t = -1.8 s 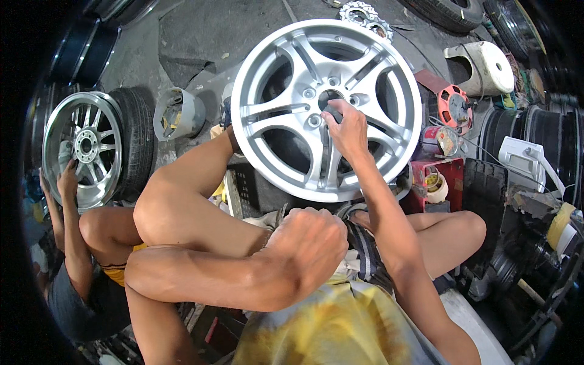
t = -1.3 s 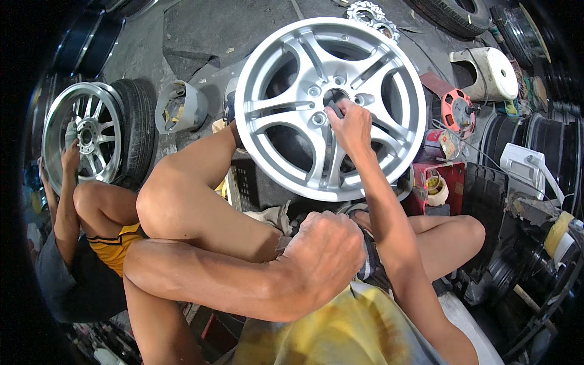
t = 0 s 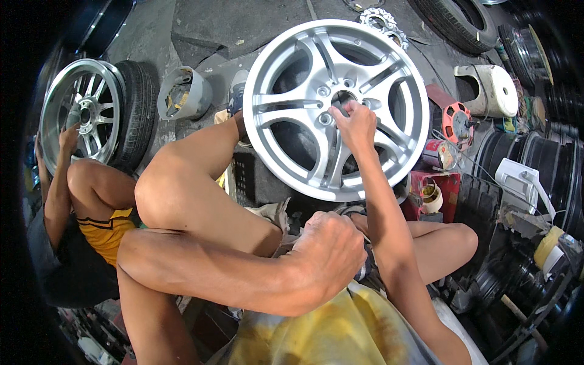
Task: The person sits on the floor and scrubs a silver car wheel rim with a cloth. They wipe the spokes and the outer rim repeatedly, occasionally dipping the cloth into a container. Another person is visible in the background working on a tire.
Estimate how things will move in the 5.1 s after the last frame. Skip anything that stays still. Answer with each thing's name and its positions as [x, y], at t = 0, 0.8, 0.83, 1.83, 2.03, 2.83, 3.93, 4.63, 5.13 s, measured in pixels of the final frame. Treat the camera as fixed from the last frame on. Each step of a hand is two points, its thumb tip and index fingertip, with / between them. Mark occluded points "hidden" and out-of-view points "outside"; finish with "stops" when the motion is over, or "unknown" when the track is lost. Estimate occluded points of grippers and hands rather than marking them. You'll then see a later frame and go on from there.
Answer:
small gray sandpaper piece: [341, 109] [342, 109] [347, 116] [388, 128] [391, 128] [361, 103] [346, 118] stops
crumpled beige cloth: [274, 216] [275, 218] [276, 218] [334, 90] [355, 95] [297, 193] [293, 198] stops
left hand: [319, 258]/[322, 253] [323, 253]/[319, 247] [322, 252]/[318, 245] [324, 111]/[337, 91] [353, 113]/[368, 99] [314, 237]/[313, 234] [312, 246]/[314, 243] [315, 247]/[314, 247] [315, 248]/[313, 248]
right hand: [332, 110]/[347, 114] [334, 113]/[346, 115] [335, 116]/[348, 118] [384, 124]/[389, 124] [390, 126]/[393, 124] [365, 118]/[363, 102] [345, 130]/[335, 111] stops

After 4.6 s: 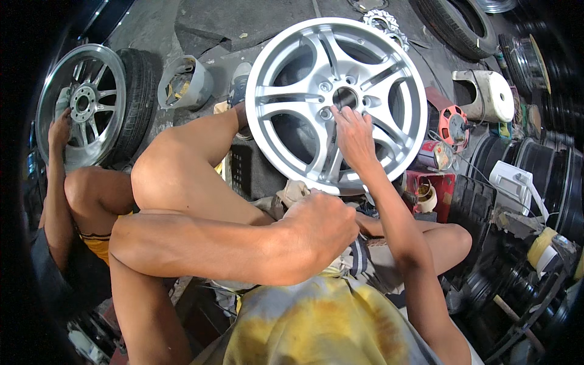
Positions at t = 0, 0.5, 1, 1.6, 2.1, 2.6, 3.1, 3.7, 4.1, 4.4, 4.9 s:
small gray sandpaper piece: [342, 111] [343, 112] [340, 105] [340, 100] [339, 91] [345, 115] [343, 114] [345, 82] [365, 98] [334, 87] [356, 117]
crumpled beige cloth: [295, 193] [292, 193] [287, 202] [291, 201] [289, 198] [291, 197] [290, 194] [290, 191] [287, 189] [291, 192] hidden
left hand: [314, 238]/[312, 238] [314, 239]/[312, 239] [312, 237]/[313, 237] [313, 235]/[313, 234] [312, 233]/[314, 231] [315, 230]/[317, 227] [316, 217]/[316, 216] [316, 219]/[314, 218] [311, 221]/[311, 218] [316, 224]/[314, 222] [312, 217]/[313, 216]
right hand: [341, 124]/[333, 106] [342, 124]/[334, 106] [344, 123]/[335, 106] [344, 113]/[336, 96] [347, 104]/[338, 87] [351, 132]/[342, 115] [349, 129]/[337, 113] [347, 103]/[335, 87] [369, 108]/[364, 91] [342, 105]/[333, 88] [360, 128]/[355, 113]

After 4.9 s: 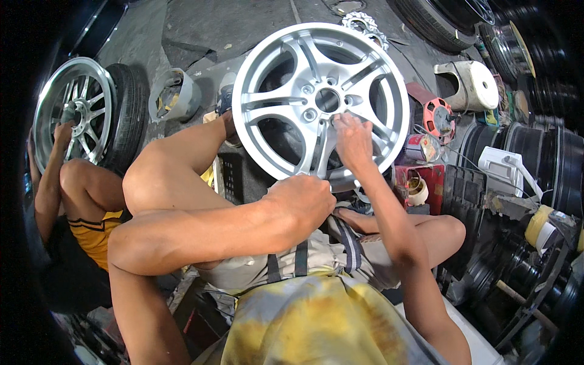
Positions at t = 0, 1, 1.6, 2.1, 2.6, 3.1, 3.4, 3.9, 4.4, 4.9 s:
small gray sandpaper piece: [340, 117] [350, 99] [319, 87] [349, 135] [381, 135] [394, 131] [386, 132] [330, 118] [330, 134] [325, 167]
crumpled beige cloth: hidden hidden hidden [336, 76] [325, 86] [341, 111] [334, 127] [301, 157] [259, 197] [264, 216]
left hand: [302, 214]/[303, 214] [303, 210]/[302, 208] [305, 202]/[303, 201] [329, 81]/[342, 73] [305, 107]/[323, 87] [343, 124]/[350, 118] [330, 146]/[341, 136] [272, 179]/[273, 177] [287, 229]/[286, 227] [281, 259]/[292, 249]
right hand: [344, 127]/[339, 114] [350, 107]/[347, 95] [324, 98]/[314, 85] [344, 140]/[342, 132] [377, 130]/[376, 130] [394, 127]/[396, 128] [384, 131]/[387, 132] [324, 128]/[326, 126] [333, 141]/[329, 133] [329, 158]/[336, 155]

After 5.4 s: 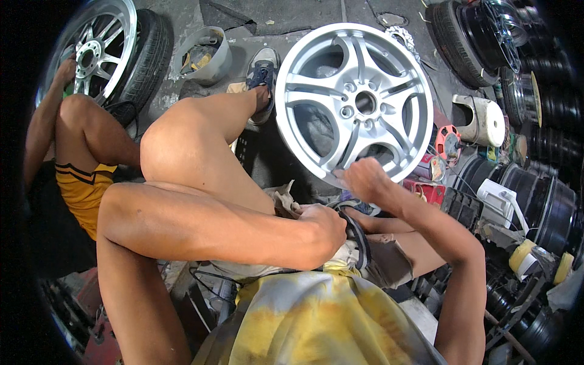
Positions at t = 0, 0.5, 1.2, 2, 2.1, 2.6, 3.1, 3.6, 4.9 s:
small gray sandpaper piece: [338, 179] [336, 178] [340, 147] [340, 135] [329, 155] [349, 126] [346, 151] [336, 178] [339, 172]
crumpled beige cloth: [286, 201] [285, 199] [296, 194] [304, 194] [300, 195] [296, 193] [287, 198] [288, 201] hidden
left hand: [306, 246]/[310, 242] [302, 245]/[307, 239] [297, 236]/[295, 235] [303, 230]/[297, 229] [301, 231]/[296, 229] [301, 233]/[301, 231] [306, 241]/[305, 238] [306, 245]/[308, 241] [348, 131]/[359, 121]
right hand: [343, 173]/[349, 170] [339, 177]/[342, 176] [339, 150]/[333, 157] [332, 145]/[332, 145] [335, 142]/[332, 146] [348, 125]/[343, 129] [348, 158]/[351, 156] [340, 175]/[344, 175] [346, 170]/[353, 173]

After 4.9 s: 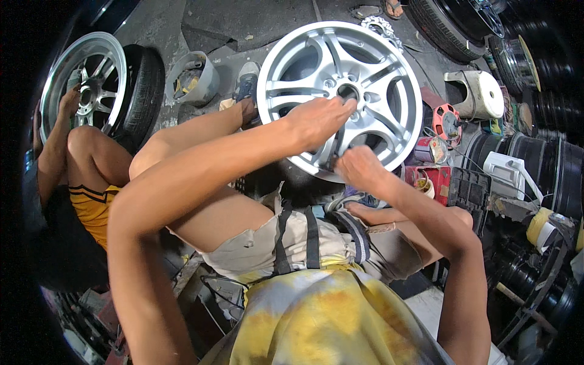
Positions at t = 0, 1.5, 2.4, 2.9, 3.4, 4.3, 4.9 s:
small gray sandpaper piece: [334, 168] [400, 137] [413, 147] [422, 138] [320, 63] [297, 85] [287, 78]
crumpled beige cloth: hidden [341, 161] [312, 81] [278, 4] hidden hidden hidden
left hand: [331, 125]/[341, 113] [341, 187]/[343, 172] [308, 82]/[300, 78] outside [411, 210]/[400, 201] [456, 258]/[451, 247] [461, 276]/[461, 260]
right hand: [341, 164]/[349, 167] [401, 140]/[400, 136] [412, 145]/[410, 144] [423, 135]/[422, 135] [326, 77]/[324, 72] [289, 92]/[287, 87] [288, 85]/[290, 82]

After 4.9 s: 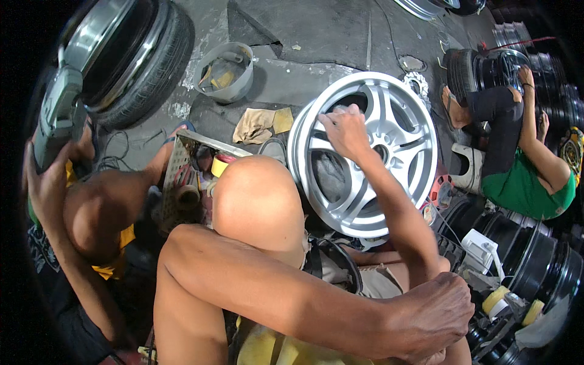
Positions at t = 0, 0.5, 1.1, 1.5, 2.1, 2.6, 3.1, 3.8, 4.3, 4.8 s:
small gray sandpaper piece: [328, 116] [374, 111] [369, 94] [374, 90] [372, 87] [376, 102] [365, 90] [366, 122] [370, 103] [343, 129]
crumpled beige cloth: hidden [450, 278] [449, 275] [451, 274] [448, 272] [447, 274] [441, 268] [433, 271] [430, 271] [423, 275]
left hand: [438, 337]/[440, 326] [448, 327]/[449, 316] [442, 315]/[443, 303] [443, 313]/[445, 301] [434, 312]/[435, 299] [431, 309]/[433, 297] [425, 308]/[427, 295] [426, 305]/[429, 291] [418, 308]/[422, 293] [412, 314]/[414, 302]
right hand: [328, 124]/[329, 120] [369, 112]/[378, 107] [366, 99]/[380, 98] [378, 98]/[367, 88] [380, 91]/[378, 89] [382, 115]/[379, 108] [374, 103]/[376, 100] [376, 122]/[369, 121] [371, 114]/[367, 107] [352, 138]/[345, 128]

